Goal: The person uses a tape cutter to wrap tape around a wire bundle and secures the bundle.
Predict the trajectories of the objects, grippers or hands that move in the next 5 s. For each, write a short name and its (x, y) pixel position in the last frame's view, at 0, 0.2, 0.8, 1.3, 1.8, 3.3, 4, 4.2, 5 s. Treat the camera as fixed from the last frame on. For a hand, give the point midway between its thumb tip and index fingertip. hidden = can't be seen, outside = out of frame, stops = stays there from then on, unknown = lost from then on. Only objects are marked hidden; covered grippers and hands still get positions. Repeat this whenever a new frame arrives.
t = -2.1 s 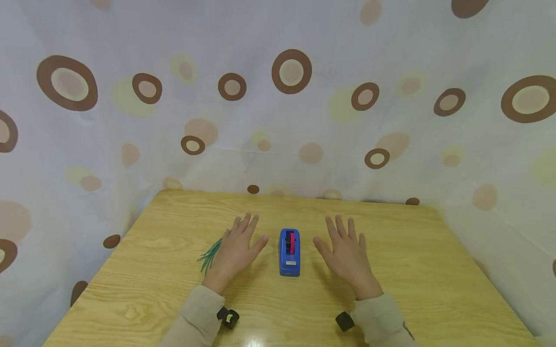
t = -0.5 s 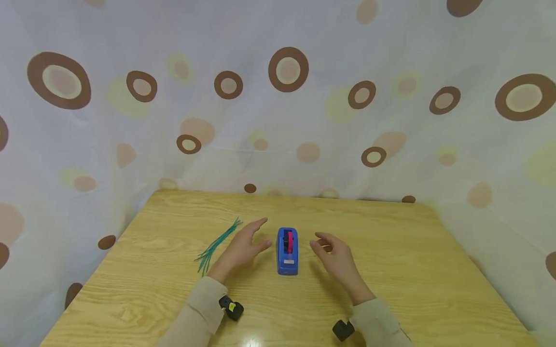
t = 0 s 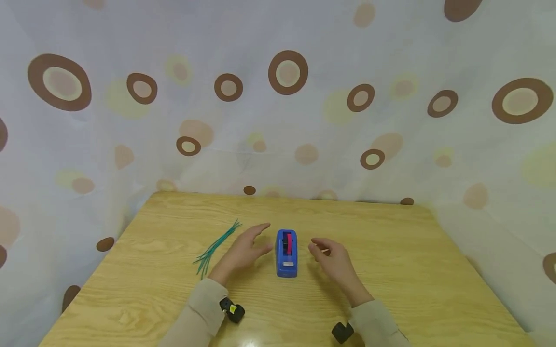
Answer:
left hand: (278, 232) (279, 233) (283, 235) (285, 237) (287, 239) stops
right hand: (315, 240) (315, 239) (309, 247) (303, 253) (299, 257) stops

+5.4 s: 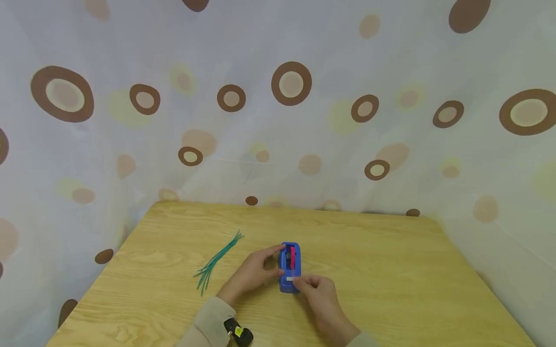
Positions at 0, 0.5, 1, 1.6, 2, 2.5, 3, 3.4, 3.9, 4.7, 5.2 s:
right hand: (299, 274) (298, 275) (299, 277) (297, 282) (298, 286) (298, 291) stops

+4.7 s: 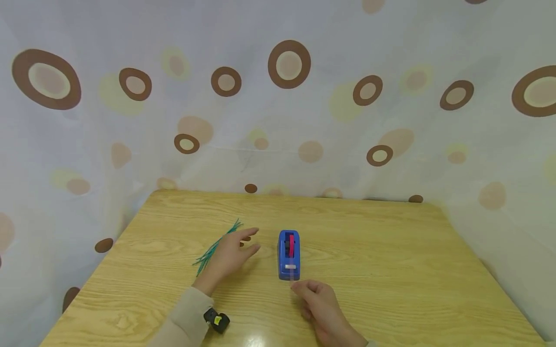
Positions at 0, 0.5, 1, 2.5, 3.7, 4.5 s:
left hand: (266, 234) (244, 232) (231, 235) (227, 241) (226, 244) (225, 251)

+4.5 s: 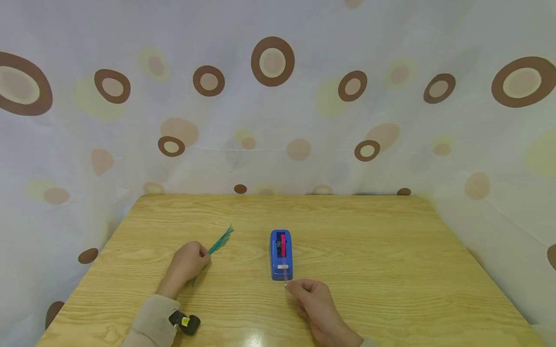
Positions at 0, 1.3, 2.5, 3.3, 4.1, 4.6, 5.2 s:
green wire bundle: (208, 254) (204, 253) (206, 248) (211, 256) (211, 266) (215, 272) (223, 274)
left hand: (216, 254) (213, 252) (217, 246) (221, 254) (220, 264) (225, 268) (233, 270)

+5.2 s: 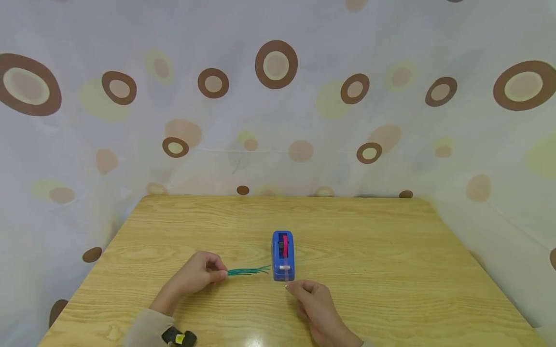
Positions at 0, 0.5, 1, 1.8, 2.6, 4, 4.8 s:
green wire bundle: (226, 274) (230, 274) (233, 274) (242, 276) (251, 275) (258, 275) (269, 279)
left hand: (236, 270) (239, 271) (242, 271) (250, 273) (258, 273) (265, 272) (275, 276)

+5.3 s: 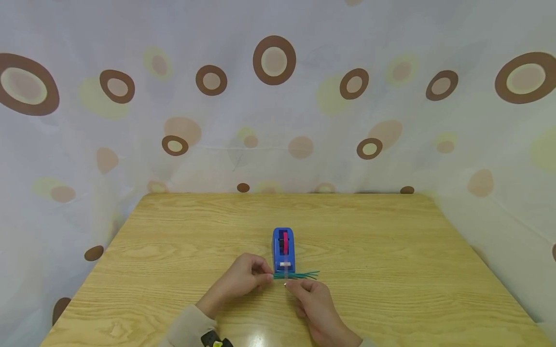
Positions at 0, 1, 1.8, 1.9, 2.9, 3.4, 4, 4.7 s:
green wire bundle: (274, 277) (281, 276) (284, 277) stops
left hand: (279, 274) (287, 273) (290, 274) stops

